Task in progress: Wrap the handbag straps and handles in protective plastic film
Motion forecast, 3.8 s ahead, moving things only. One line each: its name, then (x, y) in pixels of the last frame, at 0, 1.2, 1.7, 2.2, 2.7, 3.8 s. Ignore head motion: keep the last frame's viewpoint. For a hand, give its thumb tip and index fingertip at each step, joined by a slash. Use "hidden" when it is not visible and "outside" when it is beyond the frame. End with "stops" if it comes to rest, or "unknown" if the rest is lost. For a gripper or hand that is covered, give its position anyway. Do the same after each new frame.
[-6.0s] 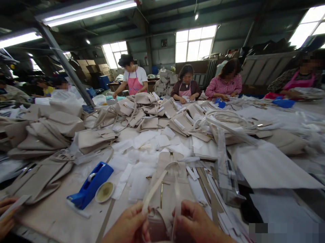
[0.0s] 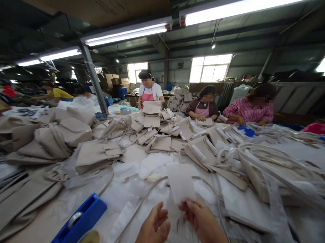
beige handbag with straps: (178, 229) outside outside outside outside outside
white protective film sheet: (181, 182) outside outside outside outside outside
left hand: (165, 217)/(164, 207) outside outside/(168, 225) outside outside outside
right hand: (187, 199)/(182, 200) outside outside outside outside outside

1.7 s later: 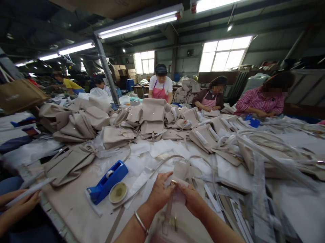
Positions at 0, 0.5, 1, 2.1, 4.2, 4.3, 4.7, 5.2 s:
beige handbag with straps: (175, 216) (177, 219) (178, 223) (184, 224) (202, 220) (197, 224) (192, 225) (188, 228)
white protective film sheet: (178, 184) (174, 188) (176, 188) (179, 195) (190, 201) (190, 204) (195, 212) (195, 214)
left hand: (174, 186)/(173, 173) (175, 202)/(179, 187) (173, 199)/(176, 190) (181, 190)/(183, 202) (190, 209)/(190, 205) (190, 210)/(190, 208) (190, 218)/(191, 219) (186, 219)/(191, 213)
right hand: (178, 184)/(171, 182) (177, 184)/(175, 189) (176, 186)/(177, 191) (184, 188)/(180, 184) outside unknown

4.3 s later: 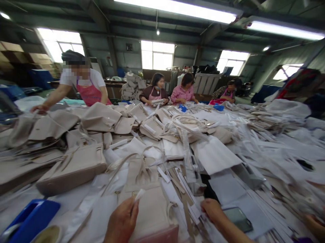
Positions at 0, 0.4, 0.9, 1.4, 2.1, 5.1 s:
beige handbag with straps: (147, 208) (141, 213) (140, 219) (140, 218) (134, 221) (145, 228)
white protective film sheet: (139, 196) (140, 201) (142, 202) (140, 200) (121, 210) (134, 207)
left hand: (139, 201)/(140, 200) (140, 209)/(142, 208) (137, 212)/(142, 203) (139, 204)/(142, 211) (125, 199)/(133, 209) (126, 224)/(128, 230)

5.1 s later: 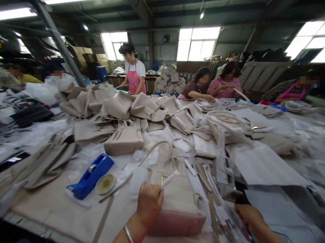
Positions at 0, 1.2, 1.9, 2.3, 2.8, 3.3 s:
beige handbag with straps: (175, 199) (166, 194) (162, 194) (168, 187) (174, 193) (173, 182)
white protective film sheet: (169, 180) (167, 181) (161, 175) (160, 170) (165, 177) (150, 181)
left hand: (160, 190)/(161, 195) (159, 192)/(160, 196) (160, 184)/(159, 192) (157, 177)/(157, 188) (160, 178)/(160, 191) (183, 184)/(184, 194)
right hand: (235, 204)/(238, 209) (163, 191)/(161, 195) (161, 186)/(163, 189) (158, 184)/(159, 190) (195, 198)/(191, 195) (183, 203)/(177, 199)

